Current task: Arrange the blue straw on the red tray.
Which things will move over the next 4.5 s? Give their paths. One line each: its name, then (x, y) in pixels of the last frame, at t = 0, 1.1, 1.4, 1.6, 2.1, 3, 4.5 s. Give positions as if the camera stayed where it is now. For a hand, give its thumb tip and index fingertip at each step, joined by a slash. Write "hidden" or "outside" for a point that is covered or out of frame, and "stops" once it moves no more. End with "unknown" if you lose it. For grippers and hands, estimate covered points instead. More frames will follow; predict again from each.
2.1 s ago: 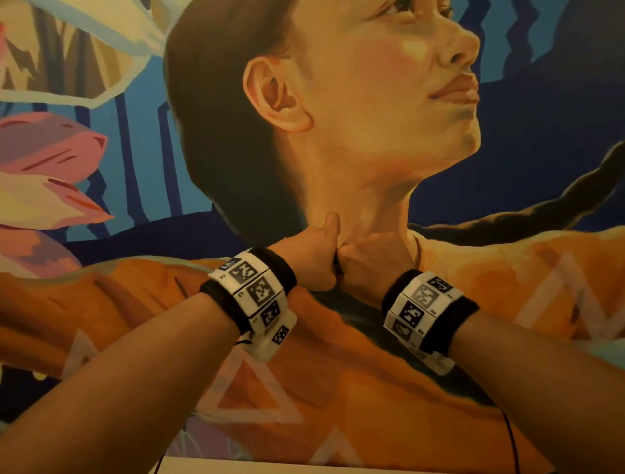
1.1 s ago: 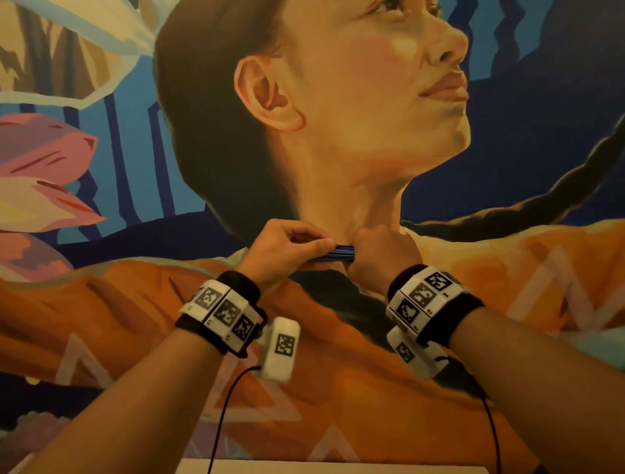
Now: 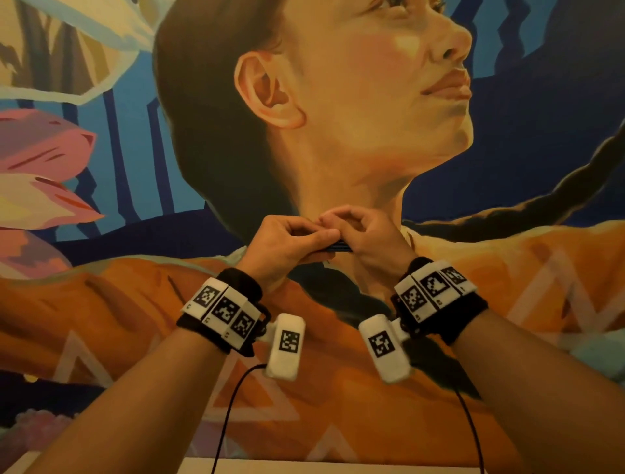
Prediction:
bundle of blue straws: (337, 246) (327, 238) (327, 243) (316, 256) (275, 377) outside outside
left hand: (332, 235)/(333, 235) (313, 201)/(304, 222) (312, 213)/(295, 230) (300, 218)/(286, 239) (262, 342)/(266, 366) outside outside
right hand: (329, 216)/(321, 219) (342, 233)/(336, 232) (334, 253)/(340, 252) (329, 267)/(325, 271) (286, 413)/(289, 415) outside outside

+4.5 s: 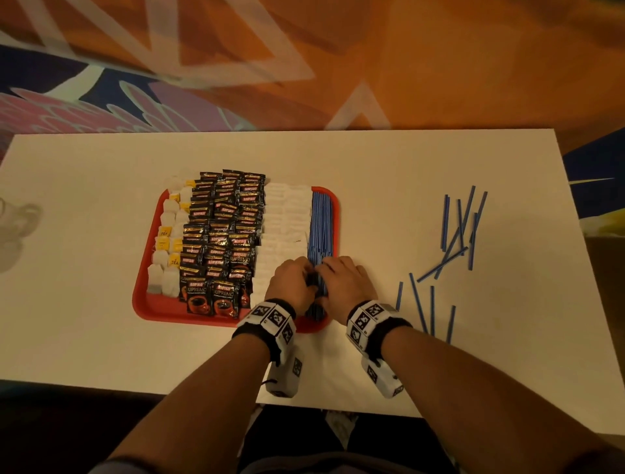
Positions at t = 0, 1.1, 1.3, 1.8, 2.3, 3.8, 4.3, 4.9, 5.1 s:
bundle of blue straws: (449, 254) (449, 254) (436, 291) (397, 264) (438, 235) (384, 224) (389, 233) (379, 245) (376, 252)
pair of blue straws: hidden hidden hidden hidden hidden (440, 206) (457, 209) (427, 245) (430, 244)
left hand: (313, 286)/(311, 273) (435, 320)/(412, 290) (437, 304)/(421, 283) (390, 268)/(387, 267) (443, 243)/(414, 233) (384, 224)/(394, 216) (375, 206)/(394, 224) (359, 210)/(378, 229) (353, 212)/(371, 232)
right hand: (317, 296)/(316, 264) (453, 318)/(455, 321) (444, 307)/(436, 308) (448, 248)/(445, 227) (468, 251)/(468, 233) (445, 216)/(452, 217) (465, 222)/(468, 208) (433, 261)/(436, 253) (436, 261)/(438, 248)

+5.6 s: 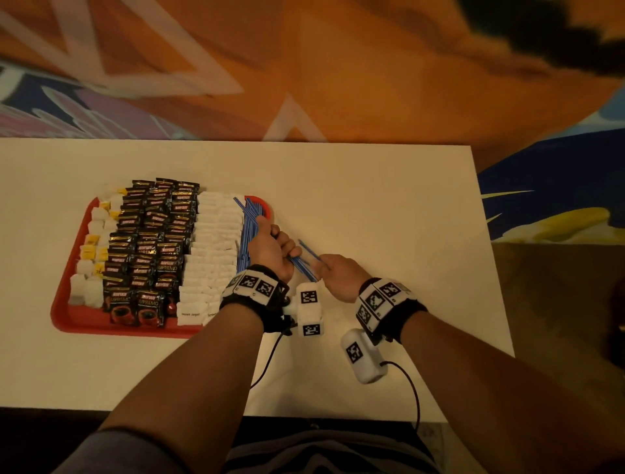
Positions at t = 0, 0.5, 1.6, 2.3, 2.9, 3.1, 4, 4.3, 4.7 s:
bundle of blue straws: (281, 246) (260, 248) hidden hidden hidden hidden hidden hidden hidden
pair of blue straws: (316, 256) (293, 222) hidden hidden hidden hidden hidden hidden hidden
right hand: (312, 259)/(319, 279) (305, 233)/(295, 236) (86, 4)/outside unknown

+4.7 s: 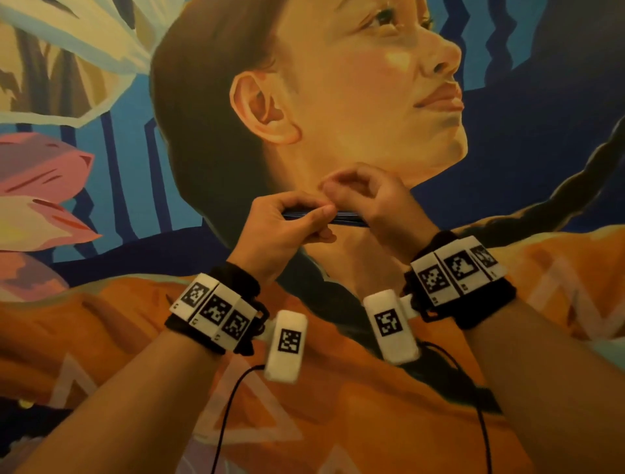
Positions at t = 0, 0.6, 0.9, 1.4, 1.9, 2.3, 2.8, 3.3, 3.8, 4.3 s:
bundle of blue straws: (327, 216) (318, 236) (314, 272) (302, 461) outside outside outside outside outside outside
left hand: (331, 211)/(332, 208) (289, 189)/(286, 221) (265, 249)/(303, 257) (286, 425)/(304, 447) outside outside outside outside outside outside
right hand: (327, 185)/(325, 181) (331, 243)/(339, 257) (327, 294)/(327, 297) outside outside outside outside outside outside outside

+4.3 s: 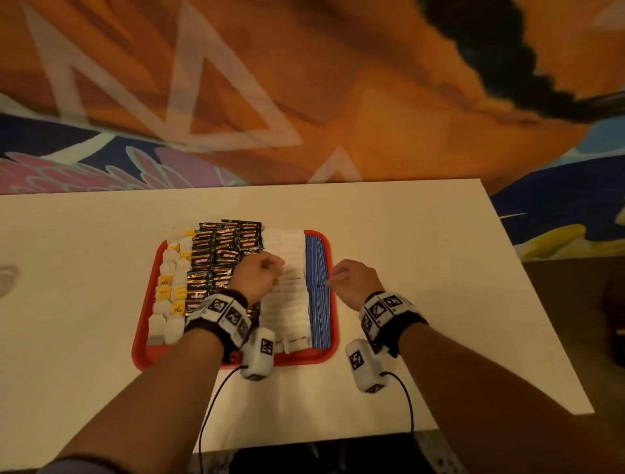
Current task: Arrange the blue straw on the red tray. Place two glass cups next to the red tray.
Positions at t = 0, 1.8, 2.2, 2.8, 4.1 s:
red tray of sachets and straws: (239, 293) (203, 242) (208, 238) (205, 236) (206, 229)
right hand: (332, 278)/(330, 275) (276, 271)/(284, 276) (279, 266)/(286, 269) (278, 261)/(293, 258) (7, 278)/outside

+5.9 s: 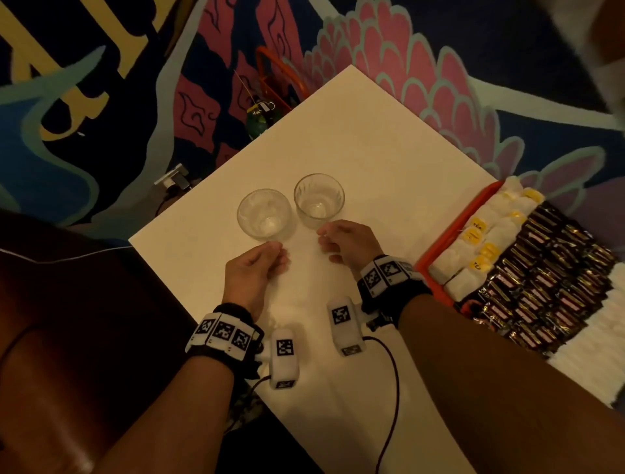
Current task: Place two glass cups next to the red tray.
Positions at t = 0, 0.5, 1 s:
clear glass cup: (265, 214) (443, 275) outside
clear glass cup: (319, 198) (535, 300) outside
left hand: (276, 248)/(281, 247) (413, 302)/(419, 305) outside
right hand: (327, 228)/(318, 236) (492, 315)/(481, 321) outside

